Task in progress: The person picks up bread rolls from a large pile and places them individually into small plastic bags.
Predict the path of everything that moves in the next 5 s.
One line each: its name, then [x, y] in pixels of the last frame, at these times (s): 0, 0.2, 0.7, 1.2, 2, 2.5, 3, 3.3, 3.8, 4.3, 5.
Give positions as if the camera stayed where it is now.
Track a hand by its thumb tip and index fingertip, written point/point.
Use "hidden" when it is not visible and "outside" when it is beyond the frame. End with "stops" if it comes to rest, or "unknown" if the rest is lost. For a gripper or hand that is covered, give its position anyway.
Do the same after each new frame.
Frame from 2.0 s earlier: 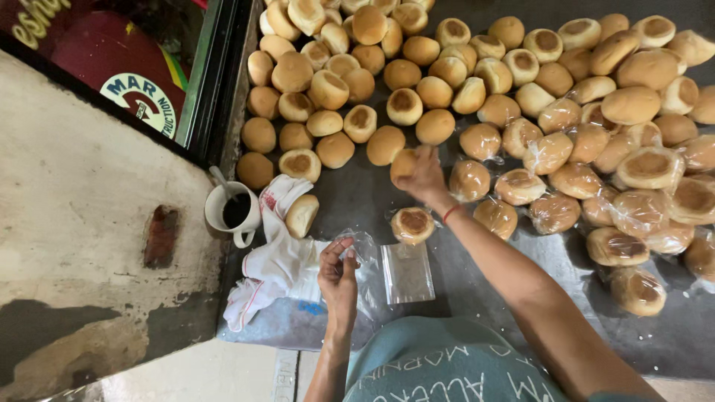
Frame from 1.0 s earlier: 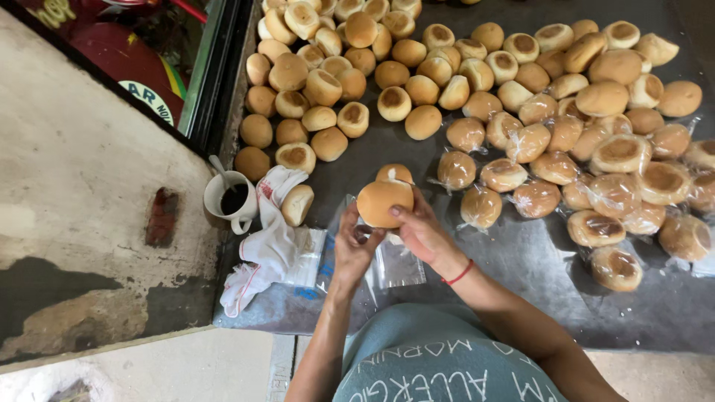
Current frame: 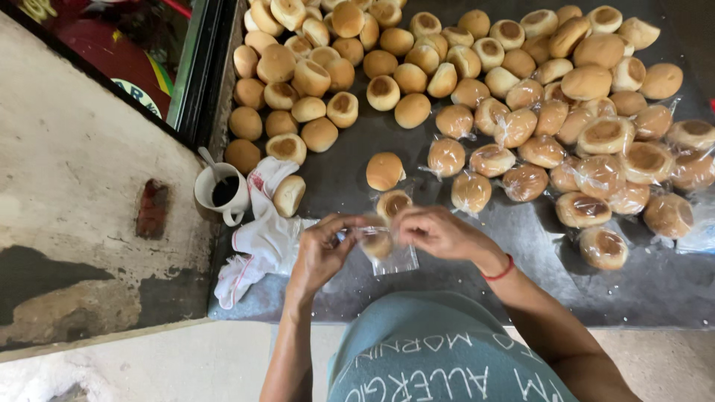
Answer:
golden bread roll: [375, 242] [388, 262] [403, 221] [410, 265] [393, 248] [474, 144] stops
golden bread roll: [384, 171] [384, 171] [384, 171] [384, 171] [384, 171] [384, 171] [384, 171] [384, 171] [384, 171] [381, 180] [370, 221]
small clear plastic bag: [375, 238] [387, 249] [400, 225] [408, 259] [393, 242] [474, 144] stops
small clear plastic bag: hidden hidden hidden hidden hidden [403, 234] [402, 229] [406, 237] [373, 232] [331, 232] [361, 233]
left hand: [359, 239]/[364, 219] [360, 224]/[363, 216] [377, 224]/[376, 226] [400, 246]/[397, 237] [383, 219]/[384, 219] [403, 247]/[412, 201] [389, 225]/[381, 207] [385, 234]/[385, 235] [365, 244]/[369, 243] [336, 244]/[327, 224] [358, 237]/[351, 201]
right hand: [400, 240]/[401, 238] [403, 217]/[400, 218] [404, 247]/[401, 245] [407, 233]/[402, 230] [416, 237]/[415, 238] [418, 225]/[407, 217] [424, 224]/[423, 224] [431, 220]/[433, 214] [400, 232]/[405, 229] [375, 185]/[393, 160] [374, 237]/[360, 209]

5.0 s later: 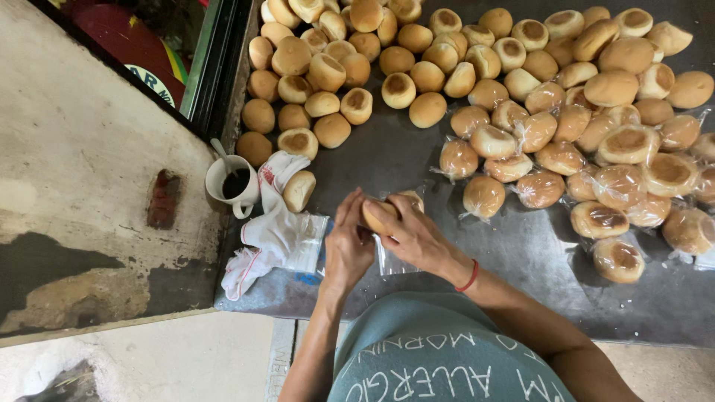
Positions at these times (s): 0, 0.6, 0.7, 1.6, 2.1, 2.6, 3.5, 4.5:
golden bread roll: [380, 216] [383, 236] [377, 256] [391, 249] [397, 246] [394, 234] [485, 91] [485, 91]
plastic-wrapped bread roll: [410, 202] [410, 202] [410, 202] [410, 202] [410, 202] [410, 202] [413, 186] [420, 192]
small clear plastic bag: [369, 227] [384, 236] [381, 248] [383, 237] [397, 242] [394, 229] [485, 91] [485, 91]
small clear plastic bag: [395, 259] [395, 259] [395, 259] [395, 259] [395, 259] [395, 259] [408, 232] [397, 233]
left hand: [365, 231]/[360, 194] [367, 238]/[378, 215] [368, 238]/[372, 226] [380, 234]/[386, 229] [384, 231]/[384, 223] [385, 207]/[382, 208] [388, 207]/[387, 202] [407, 205]/[409, 201]
right hand: [382, 231]/[370, 203] [394, 234]/[397, 227] [406, 244]/[407, 240] [396, 241]/[389, 238] [401, 228]/[397, 223] [413, 224]/[411, 226] [410, 207]/[417, 187] [453, 172]/[449, 165]

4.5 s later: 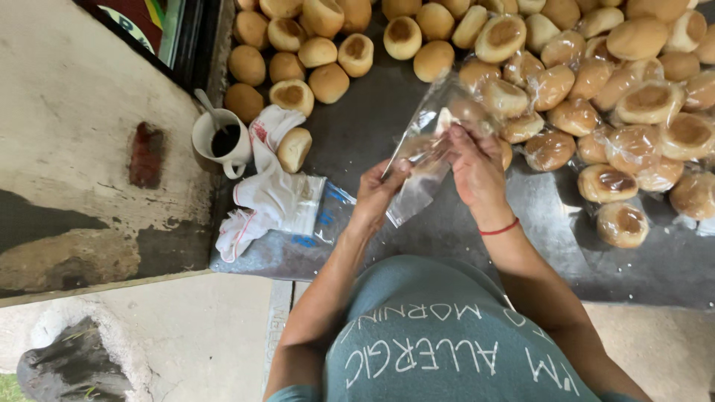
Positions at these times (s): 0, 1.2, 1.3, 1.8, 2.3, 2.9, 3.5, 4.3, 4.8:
pale bread roll: [294, 148] [294, 148] [294, 148] [294, 148] [309, 150] [371, 166] [366, 217] [362, 158] [398, 223]
small clear plastic bag: [436, 125] [400, 159] [400, 151] [344, 180] [298, 215] [356, 187] [369, 205] [363, 155] [398, 219]
left hand: [408, 166]/[410, 162] [385, 154]/[387, 159] [384, 155]/[385, 159] [316, 190]/[319, 193] [289, 206]/[276, 190] [360, 186]/[351, 148] [355, 208]/[372, 183] [355, 185]/[354, 183] [386, 203]/[385, 195]
right hand: [459, 131]/[456, 122] [418, 131]/[417, 130] [419, 127]/[419, 127] [352, 155]/[354, 154] [321, 161]/[304, 136] [371, 183]/[377, 146] [385, 203]/[385, 195] [384, 204]/[381, 200] [396, 188]/[393, 187]

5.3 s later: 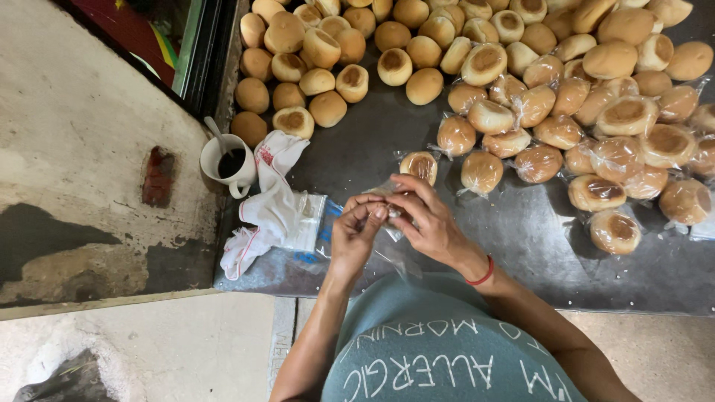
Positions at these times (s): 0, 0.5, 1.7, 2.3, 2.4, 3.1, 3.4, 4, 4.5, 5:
pale bread roll: [391, 210] [387, 212] [378, 149] stops
golden bread roll: [425, 86] [425, 86] [425, 86] [425, 86] [425, 86] [418, 101] [378, 132] [381, 191] [399, 249] [390, 224]
small clear plastic bag: [391, 214] [385, 213] [378, 149] stops
small clear plastic bag: hidden hidden [396, 200] [387, 189] [384, 201] [342, 191] [351, 186] [378, 193] [396, 237] [390, 222]
left hand: [386, 213]/[391, 210] [370, 204]/[359, 186] [379, 196]/[380, 195] [385, 206]/[377, 194] [381, 207]/[375, 199] [339, 196]/[333, 181] [360, 197]/[345, 178] [371, 210]/[371, 169] [370, 214]/[371, 202] [371, 198]/[371, 193]
right hand: [393, 221]/[391, 205] [406, 203]/[404, 211] [413, 192]/[427, 171] [405, 198]/[408, 191] [393, 207]/[396, 199] [412, 95]/[444, 93] [384, 144]/[392, 124] [393, 214]/[380, 187] [405, 212]/[404, 215] [411, 202]/[408, 198]

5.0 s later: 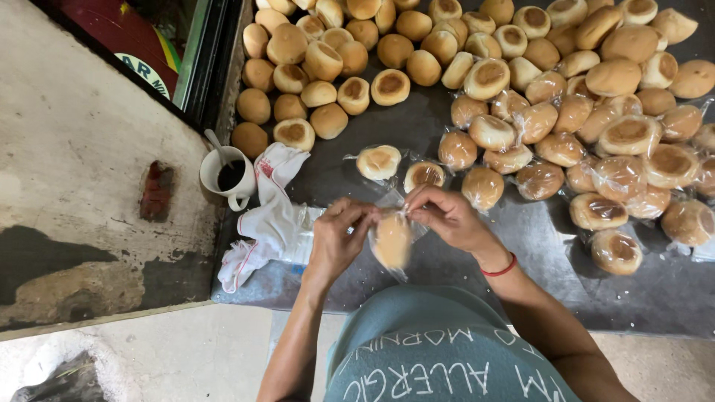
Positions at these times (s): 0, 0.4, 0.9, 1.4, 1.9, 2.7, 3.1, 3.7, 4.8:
golden bread roll: [391, 240] [389, 237] [393, 237] [394, 241] [441, 166] [463, 159] stops
white cloth with red trim: [265, 221] [265, 221] [265, 221] [265, 221] [260, 221] [146, 246] [247, 240] stops
small clear plastic bag: [391, 237] [389, 234] [394, 232] [393, 238] [444, 163] [463, 159] stops
small clear plastic bag: [398, 210] [398, 210] [398, 210] [398, 210] [398, 210] [398, 210] [398, 210] [404, 207] [398, 173]
left hand: [373, 213]/[373, 208] [377, 228]/[385, 221] [392, 231]/[392, 218] [384, 216]/[387, 218] [316, 221]/[294, 186] [86, 261]/[83, 266] [259, 234]/[226, 227] [400, 211]/[393, 205] [395, 190]/[382, 177]
right hand: [412, 217]/[410, 213] [399, 237]/[392, 231] [400, 218]/[394, 214] [398, 227]/[390, 213] [470, 172]/[468, 171] [449, 202]/[449, 201] [450, 212]/[449, 209] [412, 239]/[423, 199] [432, 203]/[448, 162]

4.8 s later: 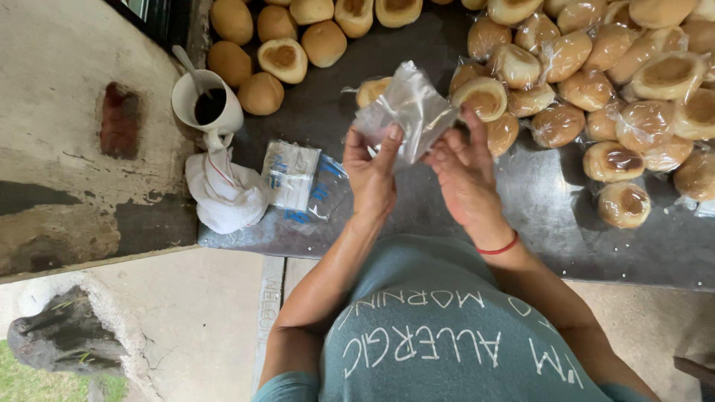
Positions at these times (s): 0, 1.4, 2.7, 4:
small clear plastic bag: [407, 114] hidden [432, 158] [340, 134]
left hand: [396, 133]/[382, 118] [372, 128]/[390, 127] [408, 128]/[404, 120] [339, 147]/[340, 144]
right hand: [440, 151]/[462, 101] [372, 172]/[372, 169] [488, 117]/[467, 126] [381, 72]/[390, 30]

